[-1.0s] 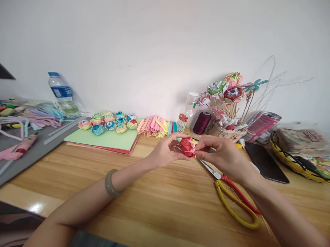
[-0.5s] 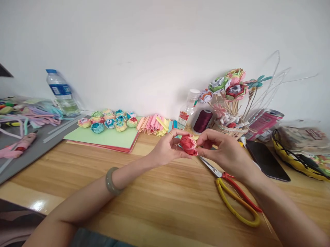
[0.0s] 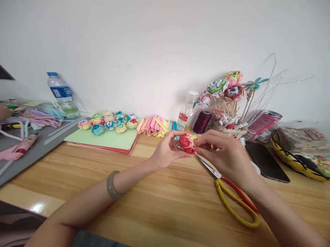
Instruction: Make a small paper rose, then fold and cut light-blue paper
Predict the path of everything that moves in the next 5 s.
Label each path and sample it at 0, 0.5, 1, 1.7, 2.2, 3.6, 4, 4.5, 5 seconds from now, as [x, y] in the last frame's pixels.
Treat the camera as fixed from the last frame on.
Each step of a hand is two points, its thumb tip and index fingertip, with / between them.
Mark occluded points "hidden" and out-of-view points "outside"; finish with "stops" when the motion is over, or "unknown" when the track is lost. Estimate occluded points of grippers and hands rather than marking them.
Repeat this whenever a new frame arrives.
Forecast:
red, pink and yellow paper rose: [187, 143] [185, 139] [185, 136] [189, 137] [188, 138] [186, 137] [184, 138] [187, 142] [187, 143]
left hand: [194, 157]/[185, 136] [190, 149]/[181, 134] [189, 147]/[182, 130] [185, 143]/[183, 130] [183, 138]/[186, 127] [187, 144]/[186, 122] [190, 149]/[186, 123] [191, 153]/[192, 127] [192, 154]/[193, 129]
right hand: [195, 146]/[194, 149] [202, 143]/[196, 139] [202, 147]/[194, 138] [200, 142]/[197, 142] [195, 144]/[196, 145] [197, 144]/[192, 141] [191, 144]/[191, 143] [193, 148]/[190, 150] [192, 148]/[195, 155]

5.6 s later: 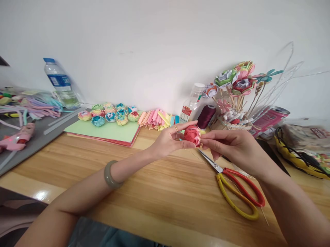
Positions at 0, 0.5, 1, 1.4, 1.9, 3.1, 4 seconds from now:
right hand: [200, 140]/[195, 144] [199, 140]/[197, 144] [203, 144]/[200, 149] [205, 143]/[199, 145] [201, 140]/[200, 139] [202, 141]/[200, 146] [203, 143]/[197, 147]

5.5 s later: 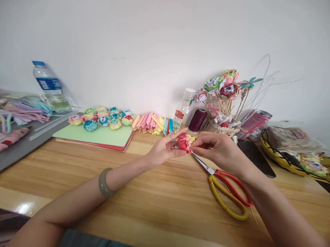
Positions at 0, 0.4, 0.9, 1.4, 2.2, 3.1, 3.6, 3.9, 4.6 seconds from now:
red, pink and yellow paper rose: [185, 143] [185, 143] [183, 141] [181, 145] [179, 161] [181, 146] [182, 139] [181, 140] [182, 144]
thin wooden toothpick: hidden hidden hidden [189, 134] [183, 152] [188, 135] [192, 139] hidden hidden
left hand: [187, 154]/[188, 128] [187, 154]/[187, 129] [187, 152]/[185, 128] [175, 131]/[186, 140] [185, 141]/[186, 163] [174, 133]/[187, 145] [175, 140]/[182, 135] [174, 134]/[183, 135] [177, 138]/[186, 136]
right hand: [189, 147]/[192, 153] [187, 149]/[191, 152] [185, 148]/[190, 150] [197, 136]/[194, 138] [182, 153]/[182, 158] [194, 137]/[193, 140] [191, 140]/[190, 140] [188, 145]/[187, 145] [186, 142]/[187, 145]

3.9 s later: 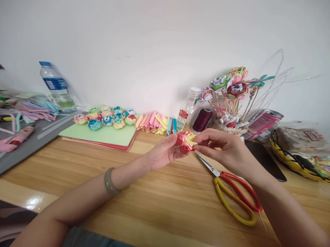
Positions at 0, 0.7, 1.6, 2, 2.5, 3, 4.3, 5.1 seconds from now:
right hand: [194, 146]/[193, 146] [192, 143]/[193, 146] [197, 147]/[193, 151] [197, 145]/[193, 152] [194, 146]/[194, 155] [197, 147]/[190, 147] [193, 148]/[193, 153] [191, 148]/[188, 150]

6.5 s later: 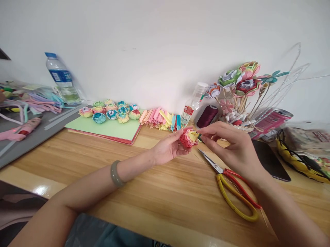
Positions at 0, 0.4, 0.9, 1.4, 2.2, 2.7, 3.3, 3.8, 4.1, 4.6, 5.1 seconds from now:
red, pink and yellow paper rose: [189, 139] [187, 150] [185, 147] [189, 137] [190, 137] [190, 135] [190, 137] [192, 139] [193, 139] [191, 138] [190, 136]
left hand: [184, 130]/[193, 128] [188, 132]/[194, 150] [181, 126]/[193, 148] [188, 136]/[190, 123] [194, 145]/[192, 128] [195, 146]/[192, 127] [195, 147]/[192, 128] [196, 151]/[195, 130] [196, 151]/[195, 129] [196, 149]/[194, 129] [196, 149]/[193, 127]
right hand: [204, 137]/[196, 136] [195, 145]/[196, 150] [194, 146]/[193, 149] [201, 136]/[196, 136] [203, 137]/[199, 141] [201, 135]/[199, 141] [199, 136]/[199, 143] [199, 143]/[200, 145] [204, 139]/[199, 145] [203, 138]/[197, 138] [201, 137]/[195, 137]

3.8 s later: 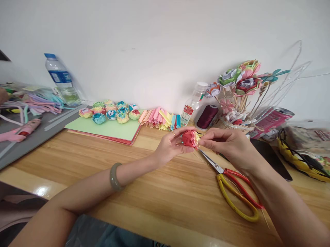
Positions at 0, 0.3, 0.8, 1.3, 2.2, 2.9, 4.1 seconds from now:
red, pink and yellow paper rose: [191, 139] [193, 139] [191, 138] [189, 136] [191, 137] [192, 138] [195, 145]
left hand: [196, 151]/[195, 130] [196, 151]/[195, 129] [196, 149]/[193, 129] [195, 149]/[192, 127] [196, 150]/[192, 127] [197, 152]/[195, 128] [200, 158]/[201, 133]
right hand: [198, 143]/[200, 145] [204, 139]/[199, 145] [202, 138]/[197, 138] [200, 137]/[195, 137] [201, 138]/[197, 138] [199, 139]/[200, 145] [199, 147]/[206, 151]

